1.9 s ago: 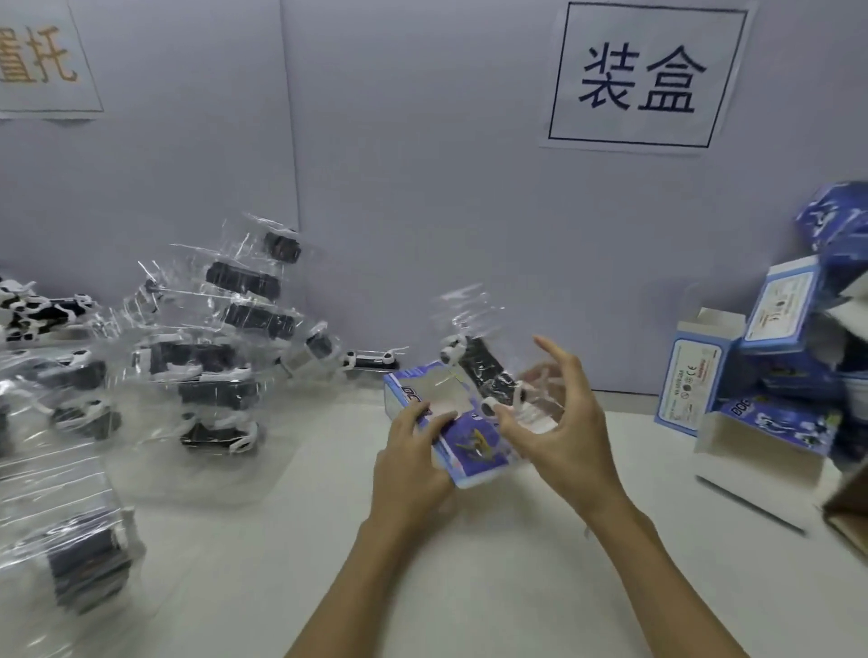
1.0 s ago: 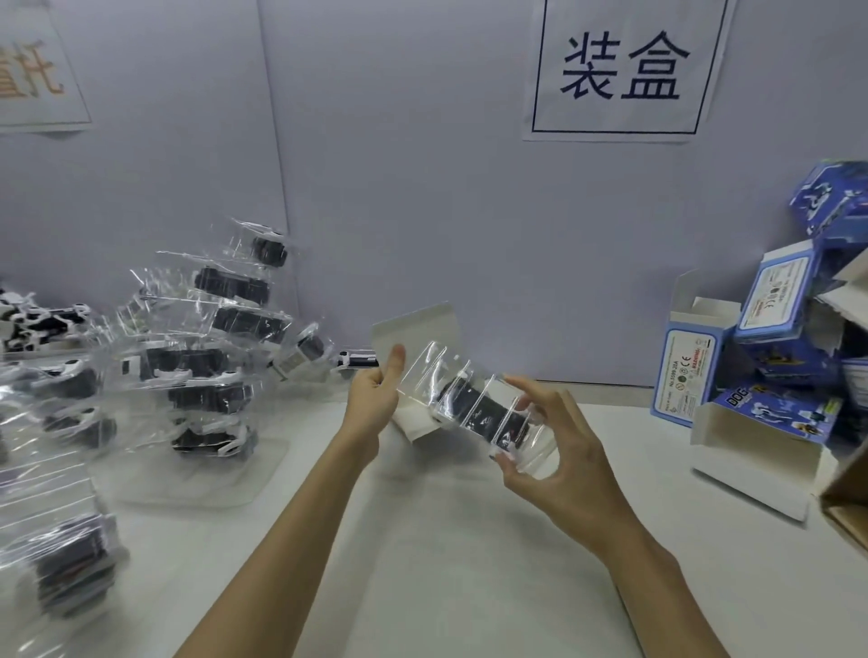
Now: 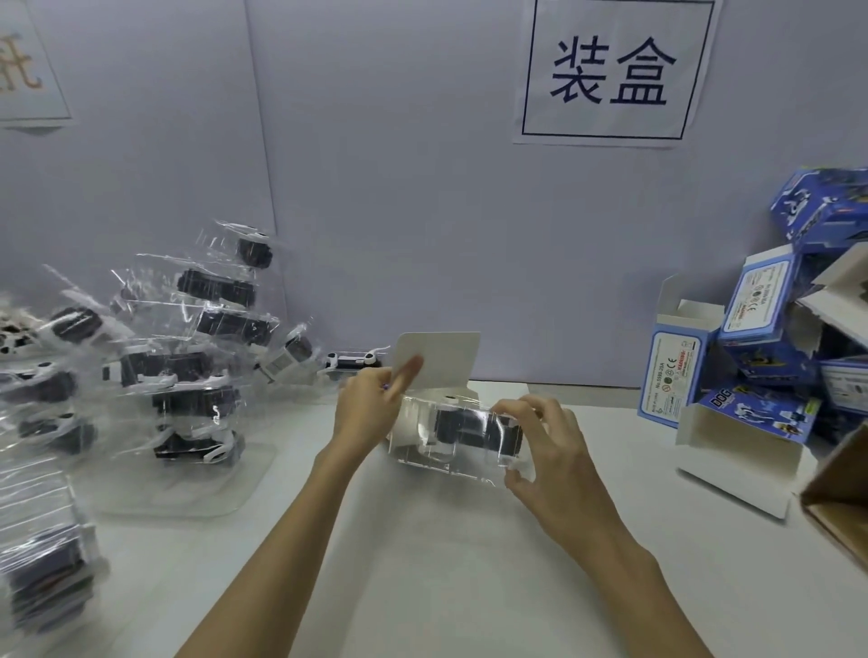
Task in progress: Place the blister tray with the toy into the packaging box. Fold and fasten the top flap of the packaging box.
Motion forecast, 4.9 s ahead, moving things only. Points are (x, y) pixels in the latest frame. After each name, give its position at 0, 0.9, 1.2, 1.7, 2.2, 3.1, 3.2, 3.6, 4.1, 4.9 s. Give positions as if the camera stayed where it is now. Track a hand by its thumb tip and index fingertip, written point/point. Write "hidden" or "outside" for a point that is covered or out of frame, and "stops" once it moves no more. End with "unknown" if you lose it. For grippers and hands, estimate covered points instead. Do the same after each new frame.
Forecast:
blue DOG packaging box: (434, 391) (402, 403) (407, 405) (414, 409) (430, 417) (442, 430) (453, 417) (498, 456) (493, 465) (494, 467)
clear blister tray with toy dog: (464, 437) (464, 451) (470, 448) (466, 449) (469, 456) (426, 420) (453, 420) (494, 460) (490, 483) (491, 482)
left hand: (421, 357)/(378, 399) (428, 399)/(422, 433) (434, 401)/(430, 436) (434, 404)/(423, 447) (454, 406)/(443, 451) (483, 415)/(497, 408) (457, 411)/(446, 381) (487, 423)/(456, 361) (464, 394)/(461, 377) (470, 408)/(468, 375)
right hand: (513, 472)/(493, 410) (452, 485)/(454, 455) (473, 477)/(471, 466) (452, 489)/(475, 484) (492, 452)/(497, 426) (507, 436)/(507, 426) (526, 420)/(521, 419) (540, 380)/(563, 350) (543, 391)/(526, 391) (548, 391)/(521, 386)

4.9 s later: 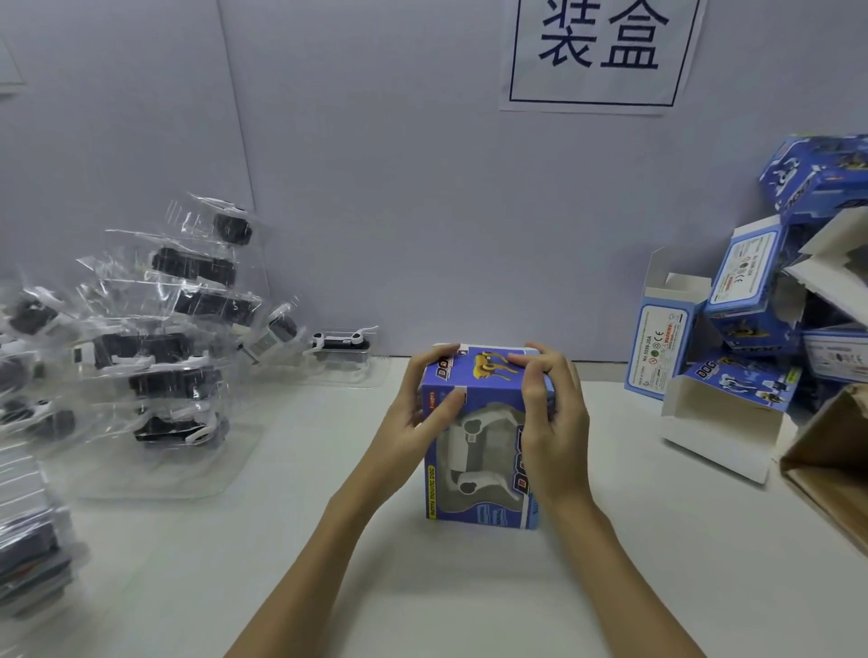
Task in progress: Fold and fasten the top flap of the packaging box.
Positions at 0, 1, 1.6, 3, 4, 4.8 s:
blue DOG packaging box: (483, 441) (469, 441) (483, 446) (438, 392) (423, 413) (422, 410)
left hand: (457, 382)/(455, 349) (461, 385)/(431, 328) (475, 379)/(467, 374) (505, 441)/(431, 328) (498, 464)/(458, 345) (501, 451)/(482, 376)
right hand: (537, 363)/(510, 359) (517, 382)/(543, 322) (528, 363)/(539, 375) (504, 374)/(514, 370) (488, 396)/(497, 345) (489, 395)/(488, 344)

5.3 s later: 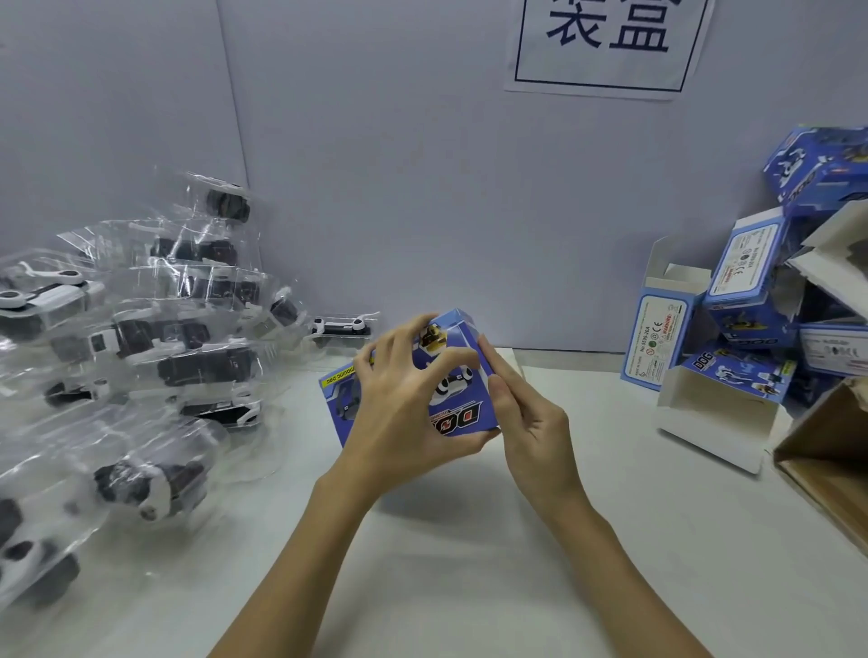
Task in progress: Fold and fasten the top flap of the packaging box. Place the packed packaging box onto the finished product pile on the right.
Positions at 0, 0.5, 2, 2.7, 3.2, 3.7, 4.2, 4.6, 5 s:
blue DOG packaging box: (412, 389) (406, 387) (457, 402) (483, 385) (474, 386) (448, 397) outside outside hidden
clear blister tray with toy dog: hidden hidden hidden (487, 381) (477, 381) (449, 383) outside hidden hidden
blue DOG packaging box: (728, 392) (728, 392) (728, 392) (728, 392) (728, 392) (728, 392) (728, 392) (728, 392) (702, 391)
left hand: (499, 423)/(473, 355) (492, 417)/(472, 355) (432, 422)/(422, 380) (448, 380)/(440, 353) (418, 366)/(426, 366) (376, 351)/(406, 359) (381, 352)/(427, 368) (400, 359)/(442, 387) (425, 367)/(458, 392)
right hand: (492, 377)/(487, 337) (481, 386)/(482, 335) (539, 382)/(528, 354) (557, 363)/(529, 357) (533, 370)/(522, 361) (505, 393)/(504, 379) (775, 329)/(817, 352) (636, 399)/(646, 374) (612, 409)/(633, 393)

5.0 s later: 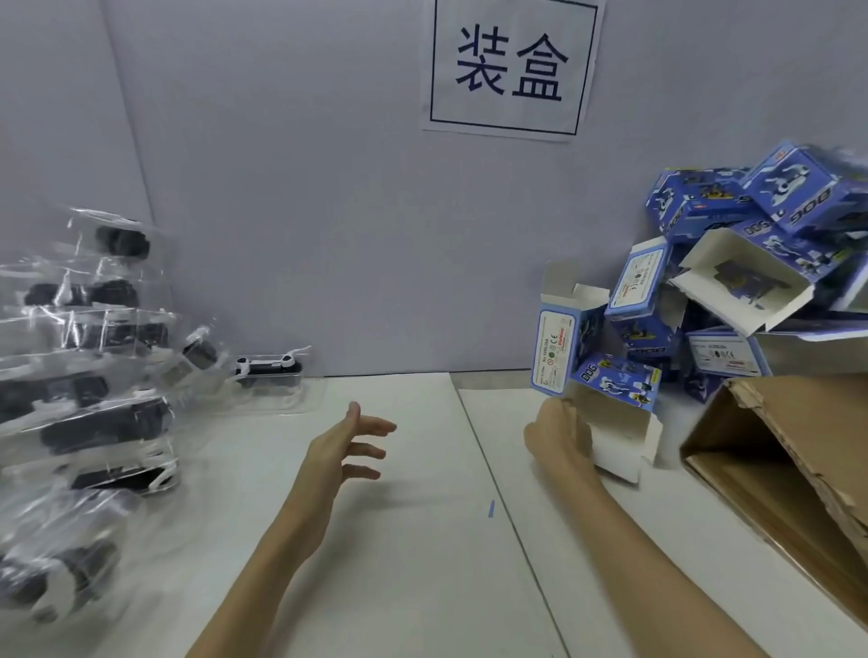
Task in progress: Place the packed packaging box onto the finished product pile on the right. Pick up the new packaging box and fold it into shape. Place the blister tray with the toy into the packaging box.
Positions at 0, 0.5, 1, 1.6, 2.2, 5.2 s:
blue DOG packaging box: (616, 403) (409, 381) (407, 403) (406, 462) (403, 472) (365, 440)
clear blister tray with toy dog: (54, 570) (54, 570) (54, 570) (54, 570) (54, 570) (352, 372)
left hand: (357, 406)/(393, 428) (405, 491)/(396, 402) (421, 456)/(379, 382) (374, 403)/(331, 350) (384, 400)/(346, 361) (395, 465)/(389, 420)
right hand: (543, 426)/(560, 408) (415, 417)/(410, 395) (495, 360)/(475, 342) (430, 401)/(463, 343) (456, 376)/(466, 337) (384, 395)/(413, 332)

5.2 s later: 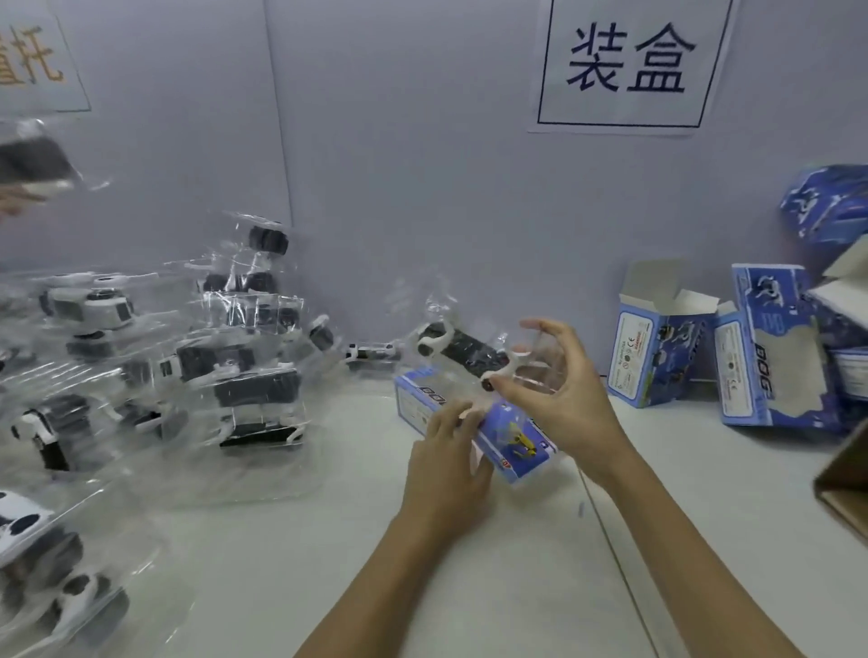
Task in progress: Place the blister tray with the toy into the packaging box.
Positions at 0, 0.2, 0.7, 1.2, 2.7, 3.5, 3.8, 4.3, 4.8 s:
blue DOG packaging box: (468, 421) (457, 398) (448, 381) (469, 376) (452, 396) (461, 397) (462, 407) (468, 413) (491, 421)
clear blister tray with toy dog: (472, 353) (531, 354) (572, 376) (507, 411) (506, 443) (507, 444) (519, 442) (470, 402) (483, 405)
left hand: (489, 450)/(485, 408) (468, 429)/(464, 404) (433, 360)/(431, 397) (457, 351)/(425, 390) (434, 425)/(456, 403) (431, 440)/(445, 393) (456, 443)/(443, 469) (490, 455)/(474, 481) (532, 451)/(513, 457)
right hand: (489, 381)/(518, 325) (539, 386)/(578, 338) (589, 411)/(609, 363) (543, 437)/(552, 375) (516, 479)/(525, 447) (492, 459)/(513, 463) (495, 450)/(515, 461) (514, 436)/(514, 426) (530, 428)/(537, 420)

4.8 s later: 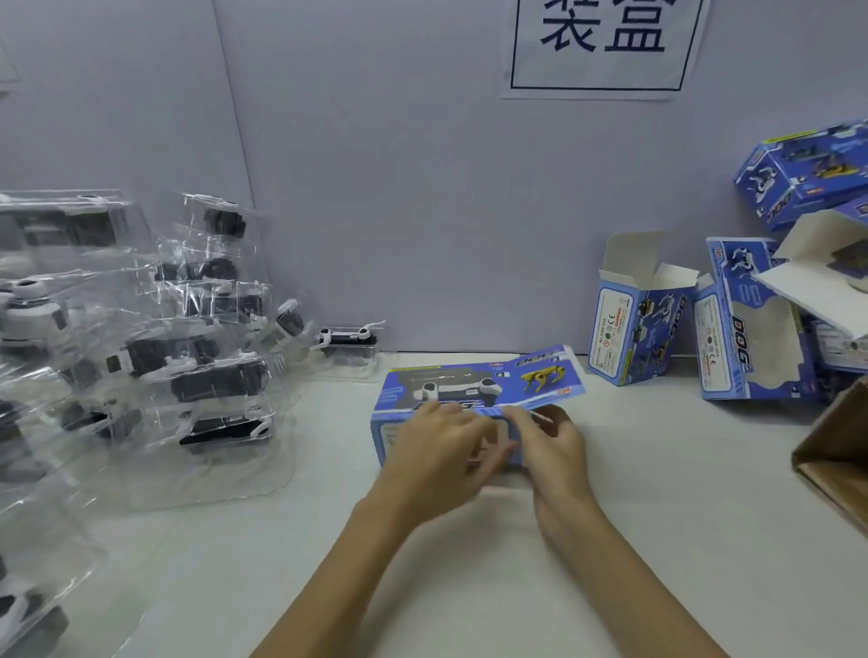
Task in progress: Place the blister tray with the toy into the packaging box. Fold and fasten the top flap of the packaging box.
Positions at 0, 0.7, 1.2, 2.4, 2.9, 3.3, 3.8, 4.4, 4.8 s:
blue DOG packaging box: (464, 407) (485, 431) (478, 438) (479, 431) (461, 427) (458, 421) (452, 422) (462, 424) (464, 426)
clear blister tray with toy dog: (454, 391) (481, 435) (471, 465) (485, 459) hidden hidden hidden hidden hidden
left hand: (506, 437)/(487, 443) (477, 406)/(438, 328) (441, 364)/(447, 345) (475, 382)/(431, 329) (540, 466)/(503, 376) (505, 467)/(468, 351) (506, 462)/(465, 362) (523, 475)/(482, 376) (529, 479)/(494, 380)
right hand: (505, 411)/(512, 403) (530, 354)/(535, 322) (513, 367)/(511, 355) (541, 359)/(548, 336) (532, 382)/(510, 380) (516, 397)/(513, 348) (520, 391)/(515, 346) (540, 373)/(532, 364) (538, 376)/(534, 368)

